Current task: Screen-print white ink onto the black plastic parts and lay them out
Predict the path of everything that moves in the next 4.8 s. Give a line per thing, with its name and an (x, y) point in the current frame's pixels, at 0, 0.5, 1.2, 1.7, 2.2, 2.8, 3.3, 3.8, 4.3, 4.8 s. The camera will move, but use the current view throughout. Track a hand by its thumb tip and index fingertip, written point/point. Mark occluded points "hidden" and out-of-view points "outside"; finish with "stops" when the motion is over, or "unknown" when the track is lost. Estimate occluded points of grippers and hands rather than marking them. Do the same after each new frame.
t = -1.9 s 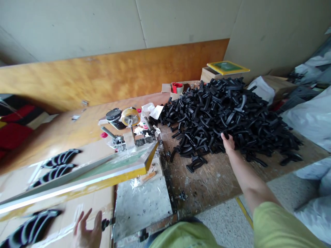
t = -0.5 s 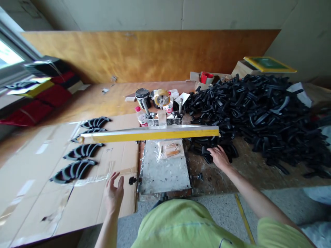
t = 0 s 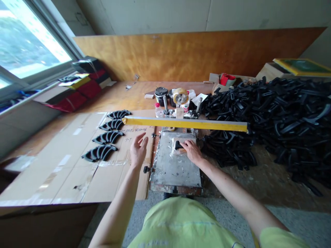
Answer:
screen-printing frame with yellow edge: (184, 124) (180, 152) (176, 156) (177, 157) (182, 124) (182, 125) (182, 125) (180, 155) stops
small wooden squeegee: (179, 113) (179, 113) (181, 144) (174, 134) (175, 114) (175, 114) (175, 114) (175, 114) (171, 135) (172, 143)
curved black plastic part: (182, 145) hidden hidden hidden (182, 145) (136, 165) (133, 167) stops
curved black plastic part: hidden hidden hidden hidden hidden (208, 149) (181, 143) hidden hidden hidden
right hand: (186, 147)/(179, 144) (206, 135)/(202, 130) (185, 146)/(181, 148) (178, 139)/(175, 136) (193, 138)/(193, 135) (208, 153)/(207, 152) (188, 146)/(183, 144) (202, 135)/(198, 131) (181, 140)/(179, 141) (182, 148)/(177, 149)

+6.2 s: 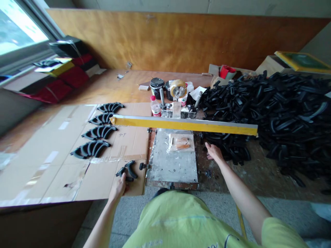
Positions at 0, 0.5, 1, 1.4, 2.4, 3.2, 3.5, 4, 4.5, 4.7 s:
screen-printing frame with yellow edge: (181, 125) (181, 125) (177, 151) (176, 153) (176, 154) (182, 123) (182, 123) (182, 123) (178, 149) (176, 155)
small wooden squeegee: (177, 110) (177, 110) (177, 110) (172, 125) (175, 118) (179, 111) (179, 111) (179, 111) (179, 111) (177, 121)
curved black plastic part: (208, 145) (178, 142) hidden hidden hidden (146, 163) (121, 179) (118, 178) stops
curved black plastic part: hidden hidden hidden hidden hidden hidden (213, 138) (183, 141) hidden hidden
left hand: (126, 173)/(127, 186) (137, 128)/(143, 132) (142, 141)/(151, 140) (154, 154)/(152, 148) (150, 149)/(151, 145) (147, 165)/(152, 168) (123, 180)/(127, 187) (131, 140)/(134, 141) (141, 137)/(151, 137) (154, 153)/(152, 146)
right hand: (207, 143)/(207, 148) (185, 144)/(181, 142) unknown

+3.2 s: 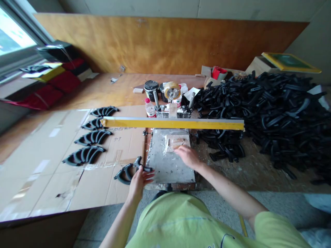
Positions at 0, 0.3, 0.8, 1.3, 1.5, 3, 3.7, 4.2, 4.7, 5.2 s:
screen-printing frame with yellow edge: (173, 123) (173, 123) (173, 123) (172, 150) (172, 156) (181, 122) (178, 124) (178, 124) (175, 146) (173, 154)
small wooden squeegee: (173, 110) (173, 110) (173, 110) (173, 110) (170, 122) (170, 112) (170, 112) (170, 112) (170, 112) (169, 130)
curved black plastic part: (142, 166) (117, 183) (118, 180) stops
curved black plastic part: hidden (208, 137) (179, 142) hidden hidden (176, 142) (109, 192) (109, 188) stops
curved black plastic part: hidden hidden hidden hidden hidden hidden (205, 147) (176, 142) hidden hidden
left hand: (143, 168)/(149, 171) (119, 186)/(124, 193) (125, 143)/(129, 145) (135, 140)/(145, 140) (150, 156)/(147, 149) (128, 120)/(141, 118) (113, 190)/(121, 192) (123, 157)/(125, 163) (131, 136)/(144, 137) (150, 157)/(150, 153)
right hand: (180, 154)/(177, 153) (207, 140)/(206, 138) (185, 142)/(180, 140) unknown

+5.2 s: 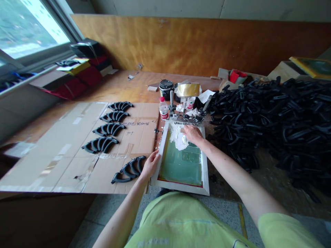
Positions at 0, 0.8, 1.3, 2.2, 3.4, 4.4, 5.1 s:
screen-printing frame with yellow edge: (183, 155) (183, 156) (196, 129) (184, 117) stops
small wooden squeegee: (184, 131) (185, 140) (187, 113) stops
curved black plastic part: (141, 163) (141, 163) (138, 164) (134, 164) (130, 163) (106, 162) (105, 164)
curved black plastic part: (134, 167) (134, 167) (131, 168) (127, 170) (123, 166) (99, 163) (99, 165)
curved black plastic part: (128, 171) (128, 171) (128, 171) (128, 171) (119, 169) (91, 163) (93, 165)
curved black plastic part: (121, 178) (121, 178) (121, 178) (121, 178) (109, 172) (83, 164) (86, 167)
curved black plastic part: hidden hidden (187, 144) (113, 191) (103, 177) (74, 168) (78, 170)
left hand: (160, 155)/(160, 151) (160, 154)/(161, 152) (148, 119)/(157, 116) (110, 190)/(121, 193) (120, 175)/(118, 172) (101, 170)/(94, 166) (153, 154)/(153, 148)
right hand: (185, 134)/(184, 132) (184, 143)/(181, 140) (203, 134)/(202, 133) (135, 173)/(138, 169) (132, 174)/(129, 169) (103, 180)/(99, 173) (209, 146)/(208, 145)

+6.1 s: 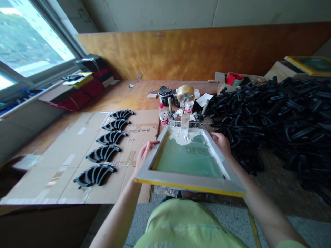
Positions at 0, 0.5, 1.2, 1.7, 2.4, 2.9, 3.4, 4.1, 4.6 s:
screen-printing frame with yellow edge: (186, 154) (182, 162) (182, 162) (191, 137) (190, 133) (190, 133) (187, 154) (183, 161) (182, 162)
small wooden squeegee: (185, 121) (183, 138) (183, 146) (184, 119) (184, 119) (184, 119) (184, 119) (184, 151) (182, 129)
curved black plastic part: hidden hidden hidden (187, 149) (162, 159) (143, 168) stops
curved black plastic part: hidden hidden hidden hidden (222, 147) (187, 148) hidden hidden hidden
left hand: (150, 143)/(158, 143) (162, 158)/(161, 152) (162, 158)/(160, 152) (149, 127)/(157, 126) unknown
right hand: (212, 136)/(207, 132) (186, 140)/(184, 141) (183, 148)/(179, 145) (203, 136)/(202, 135) (221, 147)/(217, 146) (191, 150)/(188, 148) (208, 134)/(205, 132) (189, 151)/(186, 154) (185, 132)/(181, 124)

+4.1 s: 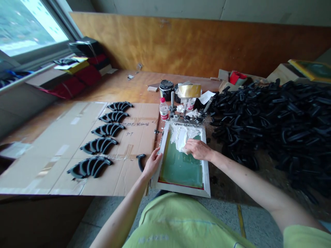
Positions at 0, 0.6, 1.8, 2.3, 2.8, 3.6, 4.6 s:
screen-printing frame with yellow edge: (183, 157) (184, 159) (195, 130) (195, 130) (186, 156) (183, 157) (195, 132)
small wooden squeegee: (186, 147) (185, 125) (191, 116) (191, 116) (191, 116) (188, 144) (186, 113)
curved black plastic part: hidden hidden (224, 162) (185, 145) hidden hidden (186, 145)
right hand: (189, 148)/(186, 150) (187, 129)/(183, 120) (226, 160)/(223, 158) (188, 148)/(185, 145) (211, 133)/(207, 129) (189, 146)/(186, 148) (195, 144)/(195, 139)

